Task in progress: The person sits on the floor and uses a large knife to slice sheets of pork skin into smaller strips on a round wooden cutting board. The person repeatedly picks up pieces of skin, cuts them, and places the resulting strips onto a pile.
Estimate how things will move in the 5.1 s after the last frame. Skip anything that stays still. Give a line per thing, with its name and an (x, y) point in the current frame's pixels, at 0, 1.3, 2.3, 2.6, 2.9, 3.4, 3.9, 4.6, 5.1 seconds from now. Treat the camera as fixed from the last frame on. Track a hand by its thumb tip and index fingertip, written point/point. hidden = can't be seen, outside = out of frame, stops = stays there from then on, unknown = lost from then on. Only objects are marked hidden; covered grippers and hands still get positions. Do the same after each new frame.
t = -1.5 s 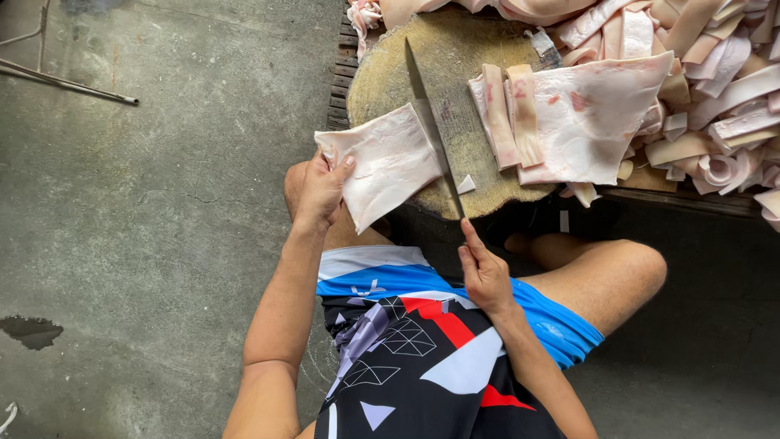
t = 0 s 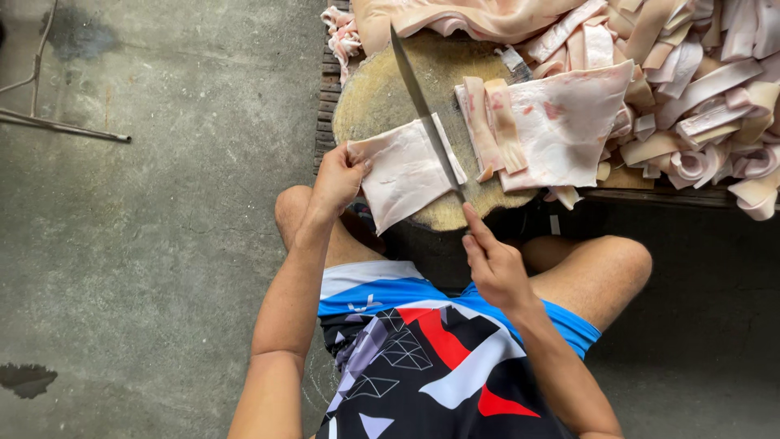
large knife: (431, 132) (450, 194) (459, 137) (442, 133) (552, 105) (435, 135) (420, 124) (411, 138) (606, 128)
small pork skin piece: (405, 171) (407, 180) (425, 173) (419, 159) (425, 150) (412, 163) (408, 158) stops
left hand: (369, 163)/(368, 159) (363, 161)/(357, 158) (395, 169)/(391, 157) (395, 169)/(393, 157) (392, 169)/(389, 155) (391, 173)/(387, 162) (394, 176)/(390, 168) (392, 182)/(389, 173) (380, 184)/(381, 182)
right hand: (467, 243)/(470, 205) (485, 301)/(489, 264) (484, 244)/(492, 208) (459, 237)/(467, 201) (547, 266)/(581, 228) (470, 225)/(474, 189) (458, 235)/(461, 202) (445, 241)/(446, 209) (511, 293)/(540, 272)

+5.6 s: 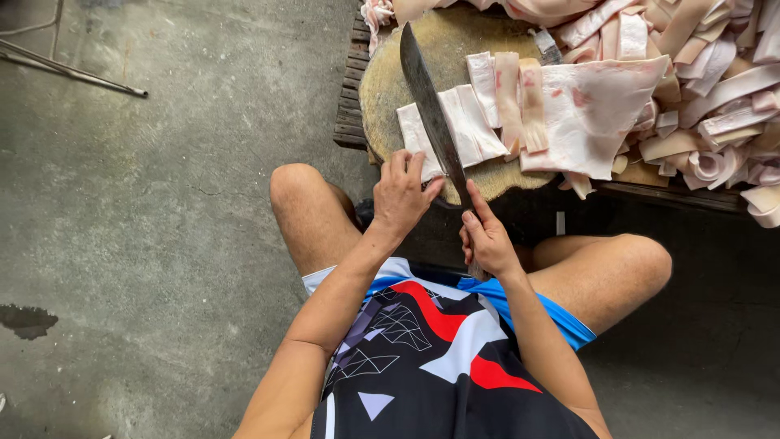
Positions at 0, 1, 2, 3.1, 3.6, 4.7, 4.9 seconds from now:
large knife: (440, 132) (575, 131) (579, 136) (700, 120) outside outside outside
small pork skin piece: (420, 137) (430, 121) hidden hidden hidden hidden hidden
bunch of pork skin strips: (507, 100) (507, 100) (502, 131) outside outside outside hidden
left hand: (436, 179)/(420, 159) (461, 151)/(458, 123) (437, 162)/(519, 110) (654, 36)/(654, 8) outside outside (723, 82)/(743, 78)
right hand: (464, 219)/(469, 183) (549, 240)/(574, 204) (551, 228)/(578, 196) (634, 227)/(669, 201) outside outside outside

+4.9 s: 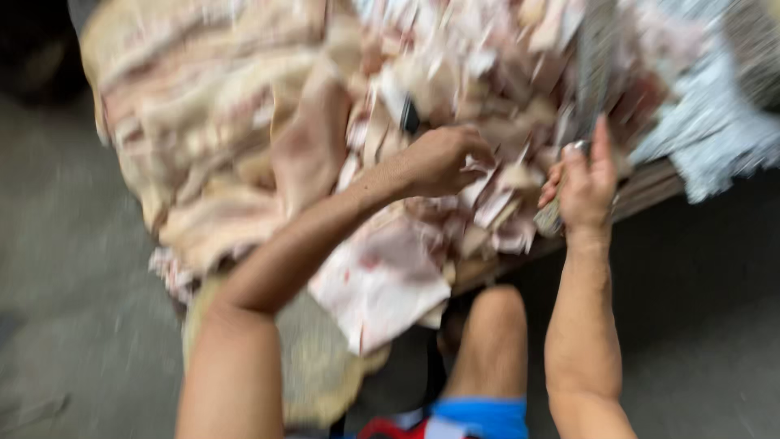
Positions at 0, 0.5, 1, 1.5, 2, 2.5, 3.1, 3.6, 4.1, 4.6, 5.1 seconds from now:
large knife: (590, 85) (531, 148) (512, 209) (524, 215) (407, 281) (325, 302) (308, 300) (324, 298) (310, 305) (310, 303) (308, 283)
red-spotted pork skin sheet: (380, 283) (380, 283) (401, 250) (395, 256) (320, 332) (310, 344) (304, 343) (307, 335) (303, 328) (307, 325) (306, 361)
left hand: (477, 170)/(493, 153) (447, 215)/(462, 195) (433, 196)/(442, 181) (368, 172)/(371, 170) (290, 356)/(288, 345) (274, 333)/(274, 318) (254, 339)/(255, 325) (251, 335)/(252, 331) (254, 327)/(258, 318) (263, 325)/(263, 314) (272, 381)/(276, 368)
right hand: (571, 147)/(600, 112) (508, 274)/(537, 230) (504, 308)/(521, 264) (516, 319)/(533, 275) (450, 379)/(447, 329) (403, 384)/(390, 345) (396, 393)/(381, 354) (395, 370)/(381, 341) (404, 391)/(386, 352) (382, 371)/(365, 349) (390, 367)/(382, 333)

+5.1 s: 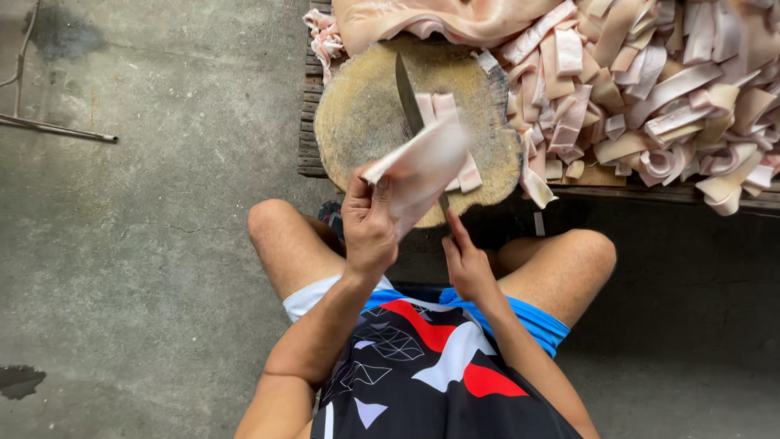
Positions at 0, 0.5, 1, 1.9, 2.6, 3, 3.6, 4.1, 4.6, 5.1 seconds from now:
large knife: (418, 132) (464, 132) (435, 125) (430, 142) (416, 129) (409, 134) (398, 141) (608, 167) (412, 142) hidden
red-spotted pork skin sheet: (420, 171) (399, 154) (397, 167) (393, 158) (394, 164) (397, 165) (388, 171) stops
bunch of pork skin strips: (453, 128) (486, 107) (439, 120) stops
left hand: (379, 174)/(384, 168) (346, 169)/(332, 157) (363, 164)/(360, 154) (360, 158)/(356, 143) (356, 160)/(355, 151) (356, 163)/(355, 156) (362, 165)/(360, 161) (362, 165)/(360, 159) (362, 165)/(360, 163) (349, 176)/(351, 178)
right hand: (447, 244)/(455, 211) (493, 209)/(494, 177) (460, 244)/(467, 210) (457, 231)/(463, 198) (453, 242)/(458, 206) (442, 245)/(448, 218) (433, 249)/(435, 216) (505, 292)/(478, 287) (440, 243)/(443, 207) (417, 249)/(411, 218)

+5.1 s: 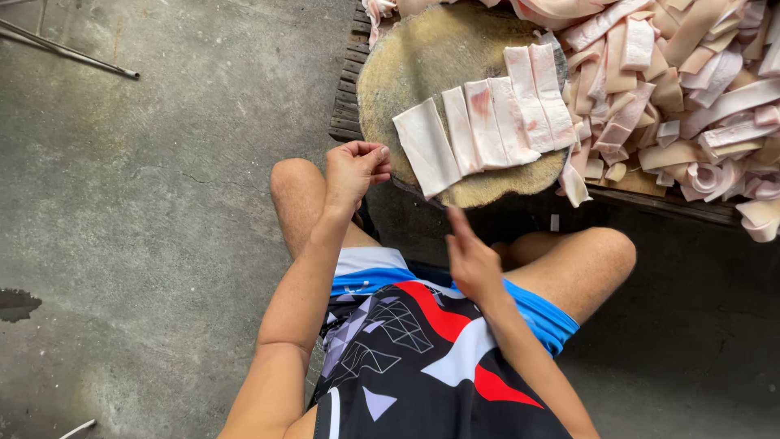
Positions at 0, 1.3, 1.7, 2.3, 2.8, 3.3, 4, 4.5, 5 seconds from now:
large knife: hidden (624, 176) (596, 180) (579, 154) (593, 137) outside (643, 101) (546, 126) (675, 152)
bunch of pork skin strips: (509, 113) (537, 127) (535, 132) (547, 101) (512, 60) outside hidden hidden hidden
long pork skin sheet: (536, 9) (536, 9) (536, 9) (536, 9) (536, 9) (536, 9) outside outside outside
left hand: (383, 148)/(383, 150) (464, 166)/(574, 147) (480, 175)/(577, 125) (515, 137)/(568, 109) (491, 95)/(493, 75) outside outside outside outside
right hand: (450, 233)/(453, 200) (579, 253)/(592, 226) (561, 259)/(577, 227) (566, 240)/(547, 244) (572, 209)/(570, 230) (770, 178)/(756, 187) (603, 195)/(596, 209) (536, 219)/(535, 237) (592, 248)/(581, 259)

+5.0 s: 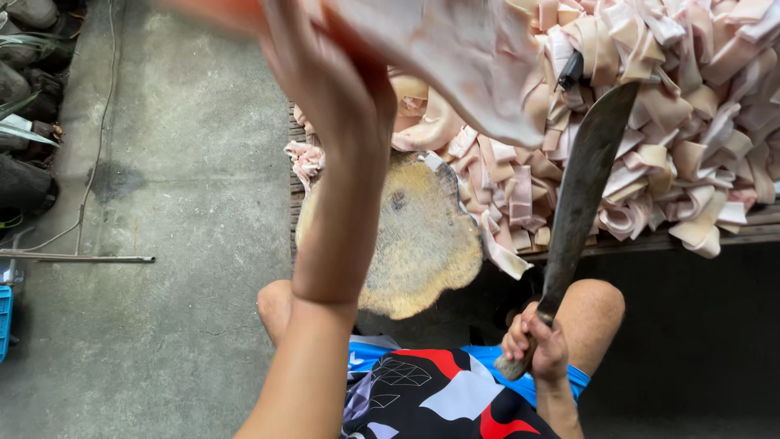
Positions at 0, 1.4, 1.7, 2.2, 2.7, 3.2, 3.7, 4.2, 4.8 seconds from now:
large knife: (575, 213) (496, 102) (440, 163) (406, 186) (601, 238) (433, 219) (433, 179) (391, 176) (565, 203)
long pork skin sheet: (439, 55) (405, 194) (394, 197) (402, 198) (402, 194) (400, 210) (397, 214) (390, 207) (388, 208)
left hand: outside (288, 227)/(298, 217) (302, 245)/(295, 223) (302, 246)/(300, 232) (299, 247)/(297, 228) (289, 249)/(288, 233) (286, 255)/(286, 241) (297, 264)/(293, 248) (296, 258)/(294, 245)
right hand: (534, 317)/(529, 329) (499, 179)/(506, 186) (466, 239)/(486, 207) (432, 276)/(434, 243) (470, 298)/(486, 263) (472, 314)/(472, 276) (459, 307)/(465, 278) (435, 283)/(434, 251) (449, 302)/(455, 277)

